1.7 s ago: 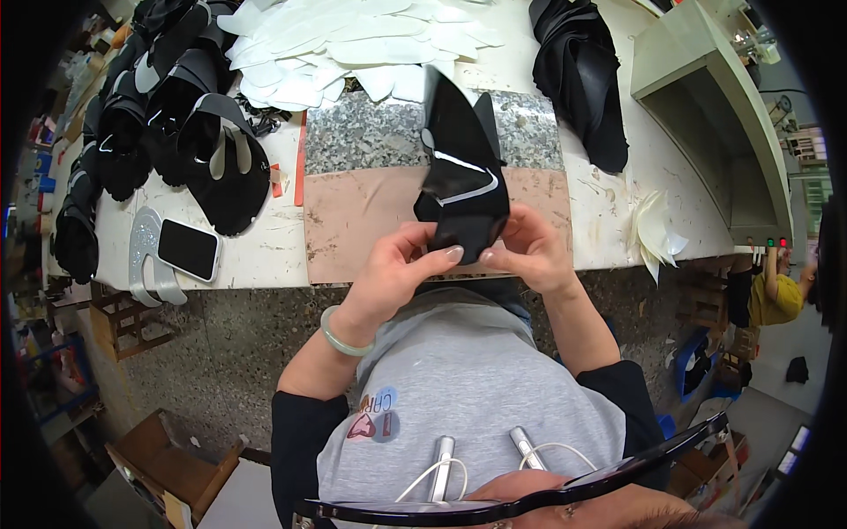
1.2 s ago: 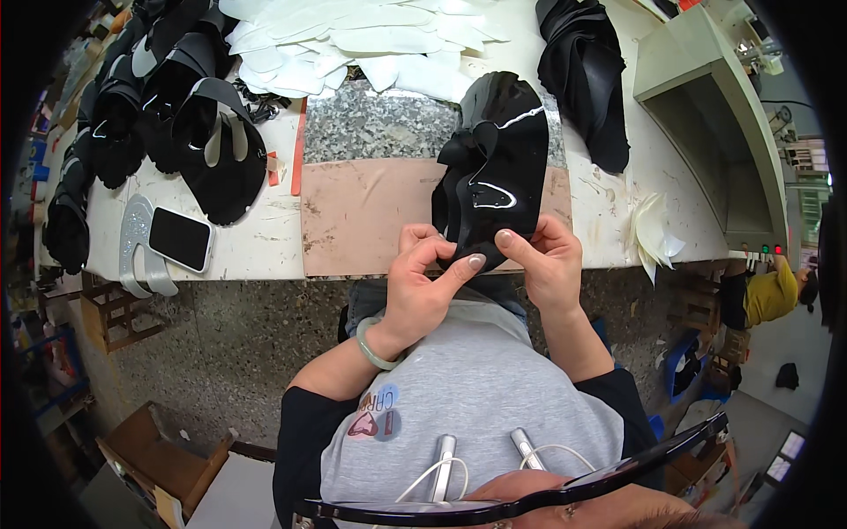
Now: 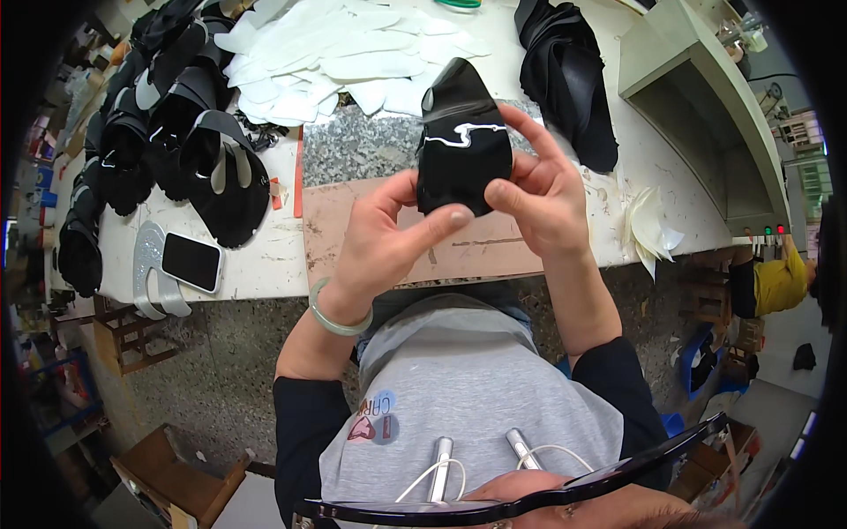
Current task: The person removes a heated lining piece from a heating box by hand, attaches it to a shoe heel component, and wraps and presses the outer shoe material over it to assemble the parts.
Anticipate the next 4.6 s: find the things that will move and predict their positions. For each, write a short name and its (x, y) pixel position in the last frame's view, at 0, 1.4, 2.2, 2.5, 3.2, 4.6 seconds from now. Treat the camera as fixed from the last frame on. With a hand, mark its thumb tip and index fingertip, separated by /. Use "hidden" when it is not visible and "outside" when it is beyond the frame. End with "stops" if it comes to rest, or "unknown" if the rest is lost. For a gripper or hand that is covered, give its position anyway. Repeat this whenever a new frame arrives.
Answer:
glossy black shoe upper with lining: (463, 145) (488, 64) (456, 169) (457, 182) (390, 174) (426, 181)
left hand: (462, 204)/(454, 180) (487, 31)/(457, 50) (447, 231)/(458, 212) (459, 257)/(465, 245) (310, 234)/(335, 192) (342, 234)/(369, 206)
right hand: (485, 189)/(499, 114) (512, 22)/outside (487, 233)/(489, 169) (481, 259)/(473, 228) (493, 115)/(493, 105) (462, 147)/(464, 118)

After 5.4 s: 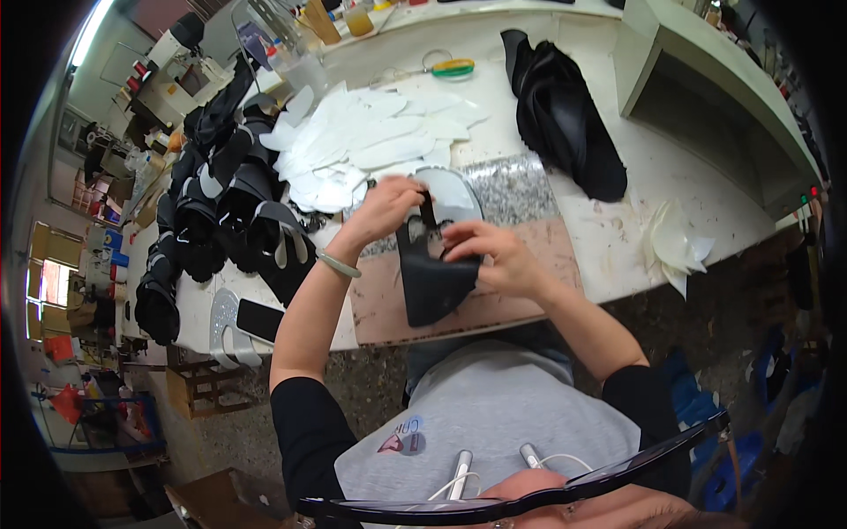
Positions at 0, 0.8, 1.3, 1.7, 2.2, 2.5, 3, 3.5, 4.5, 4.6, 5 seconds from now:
glossy black shoe upper with lining: (438, 251) (441, 243) (476, 254) (489, 258) (487, 230) (495, 243) (493, 257) (484, 314) (486, 314) (490, 320) (482, 313)
left hand: (415, 204)/(427, 202) (407, 225)/(397, 220) (464, 303)/(439, 261) (445, 306)/(435, 254) (431, 289)/(435, 252) (436, 315)/(446, 306) (434, 266)/(451, 257) (465, 349)/(488, 317) (468, 323)/(477, 309) (471, 316)/(476, 307) (464, 326)/(477, 307)
right hand: (470, 270)/(450, 248) (470, 245)/(447, 225) (488, 276)/(478, 254) (485, 280)/(479, 267) (487, 243)/(479, 226) (482, 278)/(466, 260) (499, 287)/(490, 271) (506, 368)/(498, 356) (510, 362)/(510, 351) (513, 376)/(515, 365) (501, 362)/(499, 352)

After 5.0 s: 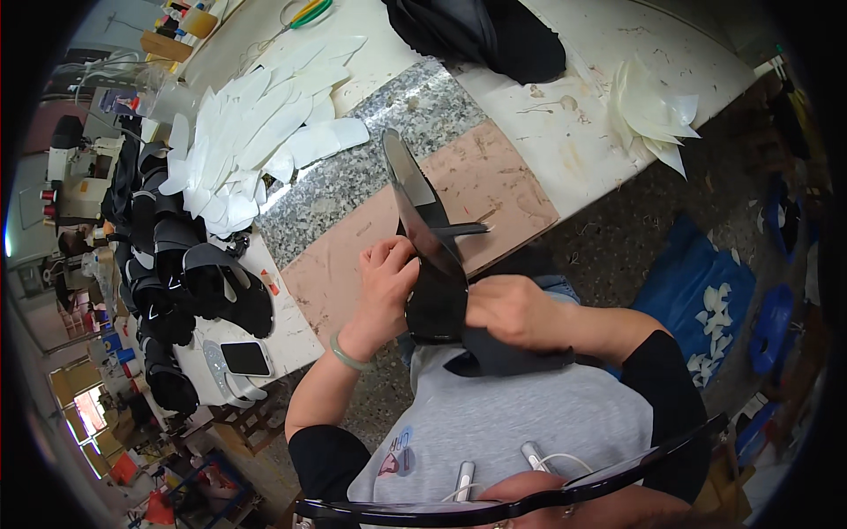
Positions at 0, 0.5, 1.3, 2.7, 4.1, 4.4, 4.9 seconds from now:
glossy black shoe upper with lining: (437, 271) (415, 250) (378, 210) (362, 205) (372, 206) (369, 212) (416, 239)
left hand: (426, 289)/(431, 263) (387, 320)/(383, 283) (360, 301)/(296, 275) (367, 298)/(361, 298) (372, 285)/(372, 261) (360, 279)/(362, 264) (379, 296)/(392, 273)
right hand: (478, 324)/(469, 315) (419, 306)/(415, 263) (353, 246)/(360, 237) (357, 227)/(364, 221) (396, 176)/(401, 174) (409, 203)/(402, 193) (444, 269)/(418, 255)

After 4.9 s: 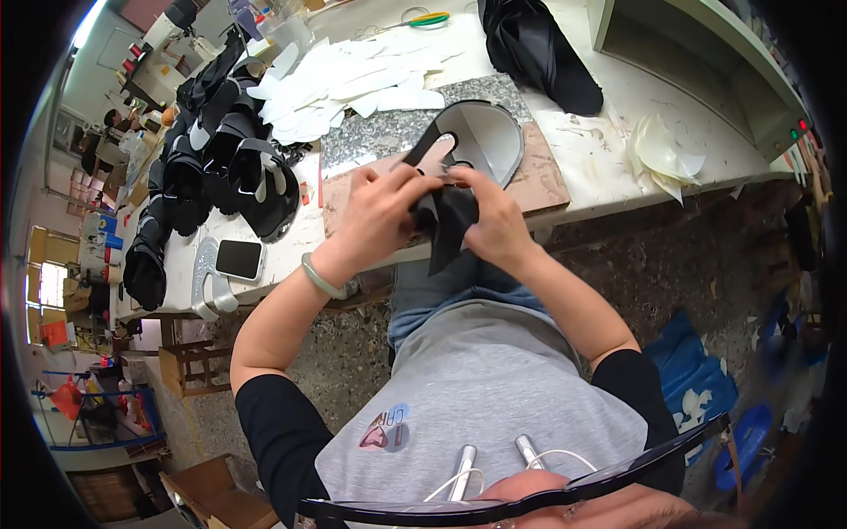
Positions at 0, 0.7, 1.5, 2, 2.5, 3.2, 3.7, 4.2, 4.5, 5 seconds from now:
glossy black shoe upper with lining: (457, 172) (431, 172) (433, 180) (452, 201) (414, 222) (436, 258) (441, 230) (455, 225) stops
left hand: (406, 211)/(431, 181) (373, 165)/(375, 155) (376, 199)/(381, 172) (387, 187)/(394, 178) (386, 228)/(403, 205) (420, 280)/(422, 256) (415, 249)/(438, 261) (420, 268)/(414, 273) (412, 237)/(417, 218) (421, 225)/(426, 198)
right hand: (467, 214)/(452, 190) (465, 209)/(457, 197) (490, 189)/(475, 170) (413, 194)/(419, 178) (401, 196)/(407, 183) (411, 239)/(414, 226) (411, 209)/(415, 192) (415, 202)/(418, 184) (419, 200)/(430, 178) (440, 178)/(464, 173)

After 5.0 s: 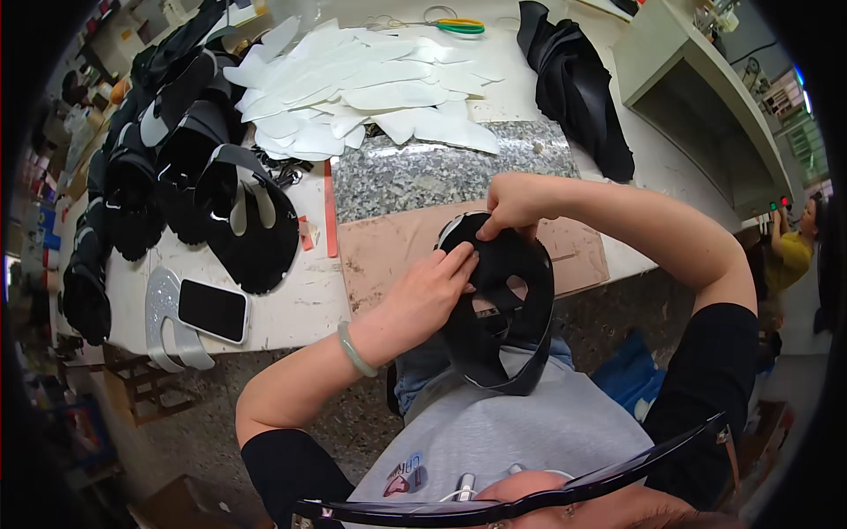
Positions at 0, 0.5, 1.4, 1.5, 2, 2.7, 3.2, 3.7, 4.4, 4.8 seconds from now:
glossy black shoe upper with lining: (496, 298) (499, 302) (534, 249) (537, 244) (537, 235) (537, 229) (493, 238) (481, 254) (473, 254) (463, 256)
left hand: (465, 293)/(473, 262) (472, 284)/(483, 239) (489, 245)/(483, 209) (487, 247)/(482, 214) (489, 248)/(508, 197) (515, 177)/(509, 151) (420, 253)/(375, 206) (408, 294)/(371, 227) (385, 280)/(374, 225) (373, 277)/(366, 219)
right hand: (487, 239)/(510, 235) (515, 274)/(542, 268) (550, 234)/(548, 218) (547, 221)/(549, 205) (539, 201)/(549, 186) (526, 191)/(534, 181) (461, 300)/(463, 287) (433, 297)/(441, 284) (437, 279)/(442, 272) (449, 254)/(449, 255)

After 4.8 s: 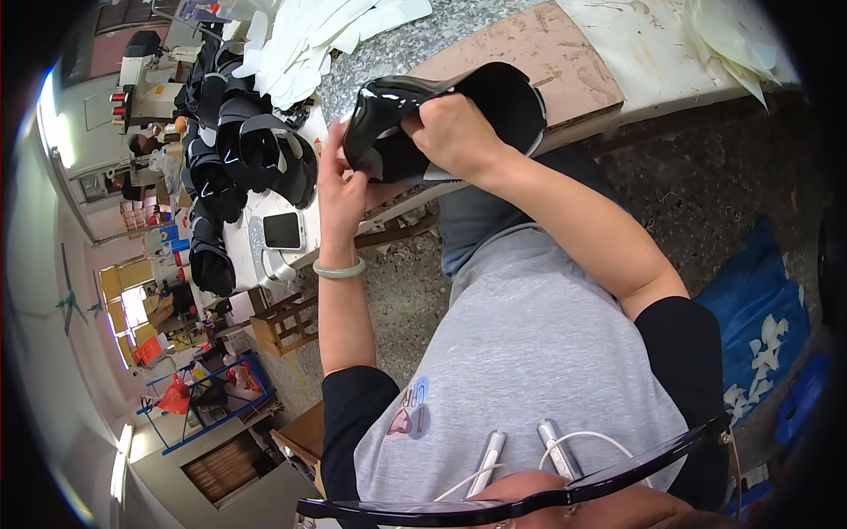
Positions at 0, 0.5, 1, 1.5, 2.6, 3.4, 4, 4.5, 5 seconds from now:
glossy black shoe upper with lining: (443, 122) (432, 132) (433, 127) (399, 168) (375, 158) (457, 142) outside (394, 60) (429, 91)
left hand: (366, 167)/(341, 124) (358, 173)/(334, 134) (349, 142)/(337, 134) (337, 171)/(334, 152) (321, 158)/(332, 150) (446, 203)/(433, 170) (382, 67)/(360, 43) (405, 126)/(410, 108) (474, 145)/(460, 93)
right hand: (404, 125)/(417, 125) (407, 197)/(407, 161) (439, 223)/(410, 176) (387, 197)/(371, 170) (359, 208)/(344, 169) (513, 194)/(511, 161) outside (445, 92)/(449, 90) (492, 110)/(500, 107)

